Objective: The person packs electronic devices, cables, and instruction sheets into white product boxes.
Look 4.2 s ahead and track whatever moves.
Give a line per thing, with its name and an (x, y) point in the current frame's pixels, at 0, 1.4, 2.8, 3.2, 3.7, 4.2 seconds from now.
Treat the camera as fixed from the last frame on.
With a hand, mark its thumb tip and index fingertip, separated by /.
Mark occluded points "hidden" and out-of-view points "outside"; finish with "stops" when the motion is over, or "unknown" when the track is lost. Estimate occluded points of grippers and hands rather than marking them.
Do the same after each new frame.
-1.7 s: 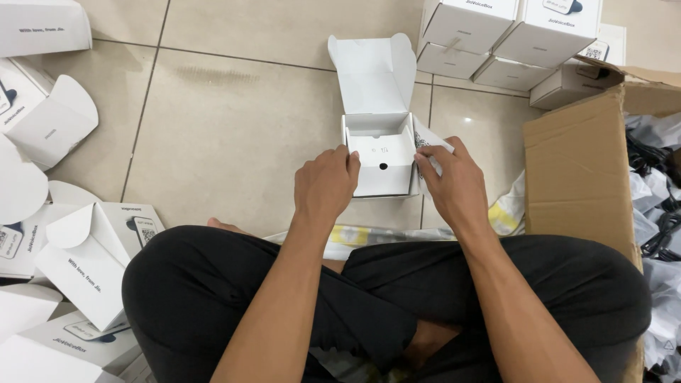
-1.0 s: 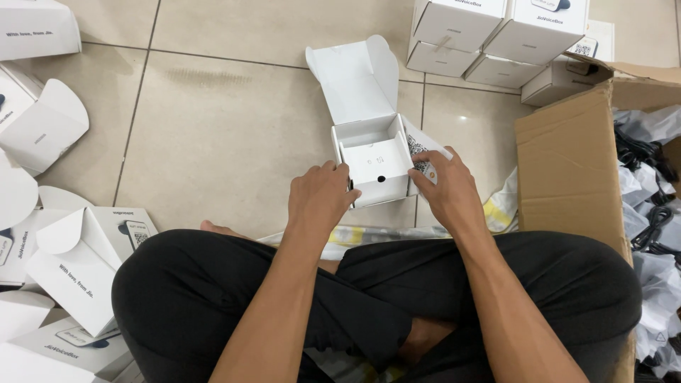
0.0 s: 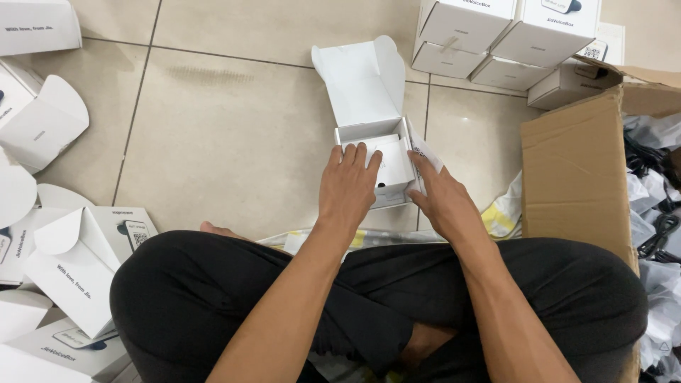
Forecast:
white QR code card: (422, 157) (409, 156) (378, 172) (378, 171) (388, 162) (396, 146)
left hand: (361, 179)/(375, 150) (370, 152)/(365, 142) (374, 192)/(367, 163) (387, 198)/(366, 165) (382, 172)/(390, 119) (381, 149)/(371, 146)
right hand: (407, 193)/(411, 152) (410, 170)/(432, 139) (393, 201)/(407, 179) (401, 196)/(419, 191) (418, 171)/(425, 163) (410, 173)/(438, 140)

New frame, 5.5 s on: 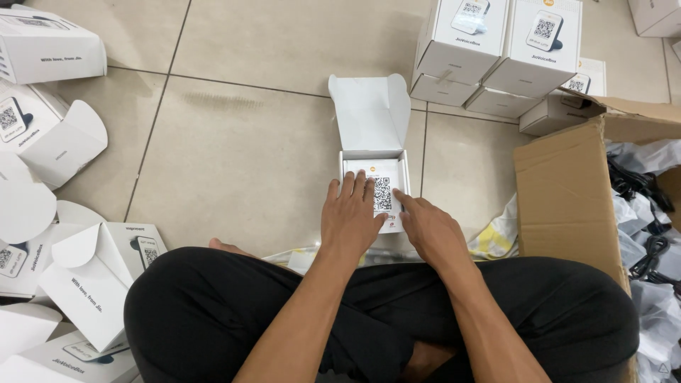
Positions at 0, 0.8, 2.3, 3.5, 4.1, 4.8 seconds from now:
white JioVoiceBox product box: (373, 185) (373, 191) (378, 202) (393, 182) (387, 175) (387, 175)
white QR code card: (377, 195) (373, 218) (373, 218) hidden hidden hidden
left hand: (387, 216)/(367, 178) (341, 133)/(330, 138) (349, 170)/(358, 151) (370, 177)/(359, 165) (350, 158)/(356, 157) (349, 161)/(347, 162)
right hand: (403, 215)/(397, 190) (405, 191)/(409, 172) (450, 181)/(424, 161) (438, 195)/(435, 185) (402, 204)/(417, 174) (440, 208)/(438, 180)

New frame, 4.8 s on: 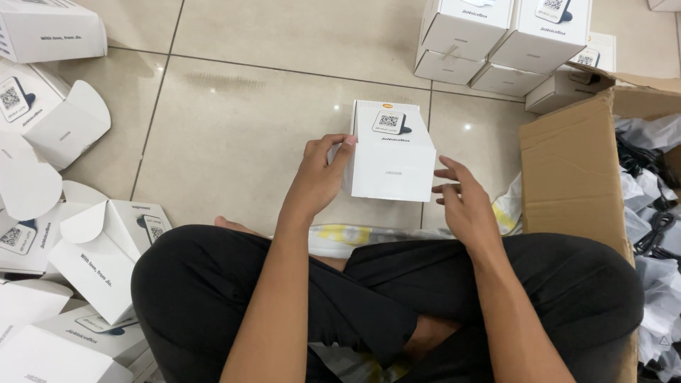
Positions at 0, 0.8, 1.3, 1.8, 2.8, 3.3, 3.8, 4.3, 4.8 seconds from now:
white JioVoiceBox product box: (390, 151) (384, 162) (385, 161) (397, 152) (391, 155) (389, 155) (391, 162) (434, 125) outside
left hand: (352, 139)/(350, 141) (367, 181)/(341, 208) (370, 184)/(347, 202) (375, 166)/(349, 163) (366, 152)/(354, 142) (362, 180)/(348, 132) (376, 181)/(352, 163) (395, 165)/(373, 132) (423, 167)/(409, 135)
right hand: (443, 188)/(441, 159) (403, 190)/(419, 185) (400, 193)/(405, 203) (430, 174)/(430, 175) (425, 165)/(429, 148) (414, 190)/(432, 160) (416, 175)/(426, 171) (463, 162)/(469, 134) outside

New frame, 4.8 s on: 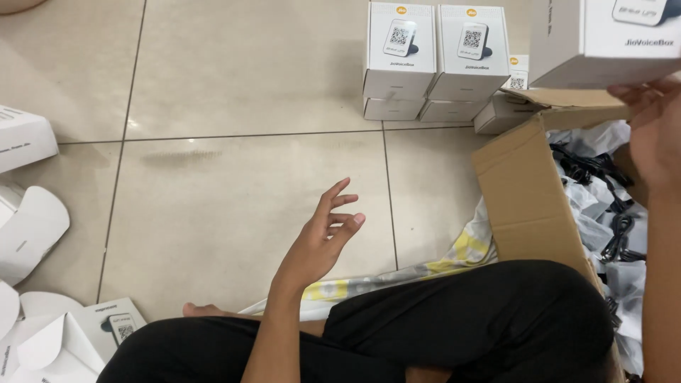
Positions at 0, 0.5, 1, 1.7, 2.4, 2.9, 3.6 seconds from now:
white JioVoiceBox product box: (604, 40) (561, 32) (548, 27) (537, 23) (518, 30) (517, 27) (520, 35)
left hand: (362, 215)/(348, 179) (369, 204)/(345, 172) (367, 210)/(343, 181) (368, 213)/(345, 189) (371, 216)/(351, 196) stops
right hand: (677, 81)/(633, 82) (599, 30)/(587, 46) (569, 33)/(561, 55) (498, 110)/(514, 43) (510, 82)/(521, 49) (517, 68)/(532, 42) (513, 60)/(571, 8)

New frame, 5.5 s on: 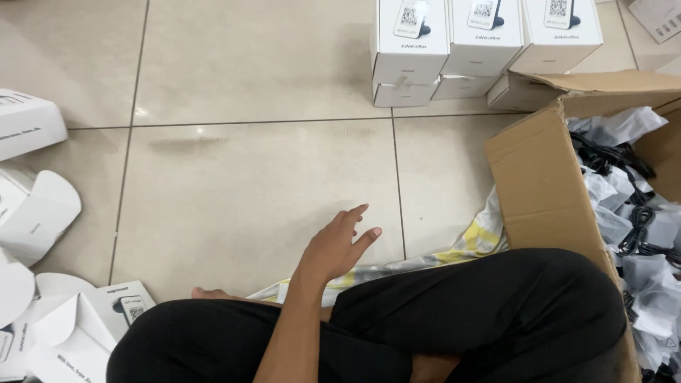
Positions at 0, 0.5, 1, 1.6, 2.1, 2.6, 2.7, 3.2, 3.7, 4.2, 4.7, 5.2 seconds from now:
white JioVoiceBox product box: (28, 123) (28, 123) (28, 123) (28, 123) (33, 122) (39, 121) (53, 112) (318, 157) (353, 187) (341, 194) (353, 183) (359, 181)
left hand: (379, 227)/(364, 206) (373, 250)/(357, 221) (329, 252)/(313, 210) (13, 154)/outside unknown

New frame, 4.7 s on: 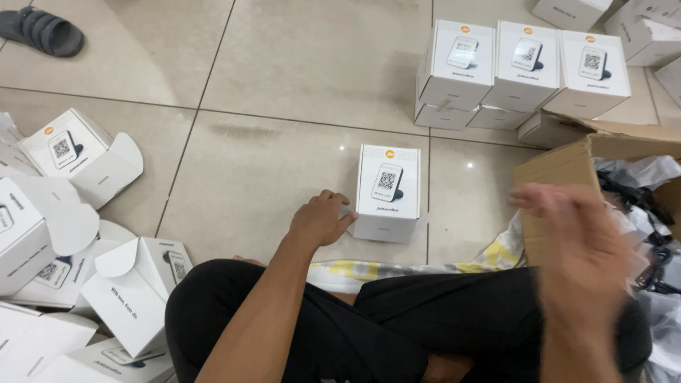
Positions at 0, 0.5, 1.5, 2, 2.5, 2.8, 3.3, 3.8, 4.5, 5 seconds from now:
white JioVoiceBox product box: (387, 191) (394, 191) (395, 190) (395, 189) (392, 186) (389, 190) (398, 194) (392, 190) (389, 201) (383, 208)
left hand: (354, 215)/(344, 204) (359, 216)/(348, 202) (365, 216)/(354, 202) (364, 214)/(355, 201) (360, 211)/(350, 208) (357, 206)/(345, 214) (362, 176)/(357, 196) (338, 136)/(356, 130) (359, 150)/(359, 154) (348, 178)/(348, 181)
right hand: (505, 218)/(502, 210) (598, 267)/(585, 255) (572, 270)/(566, 262) unknown

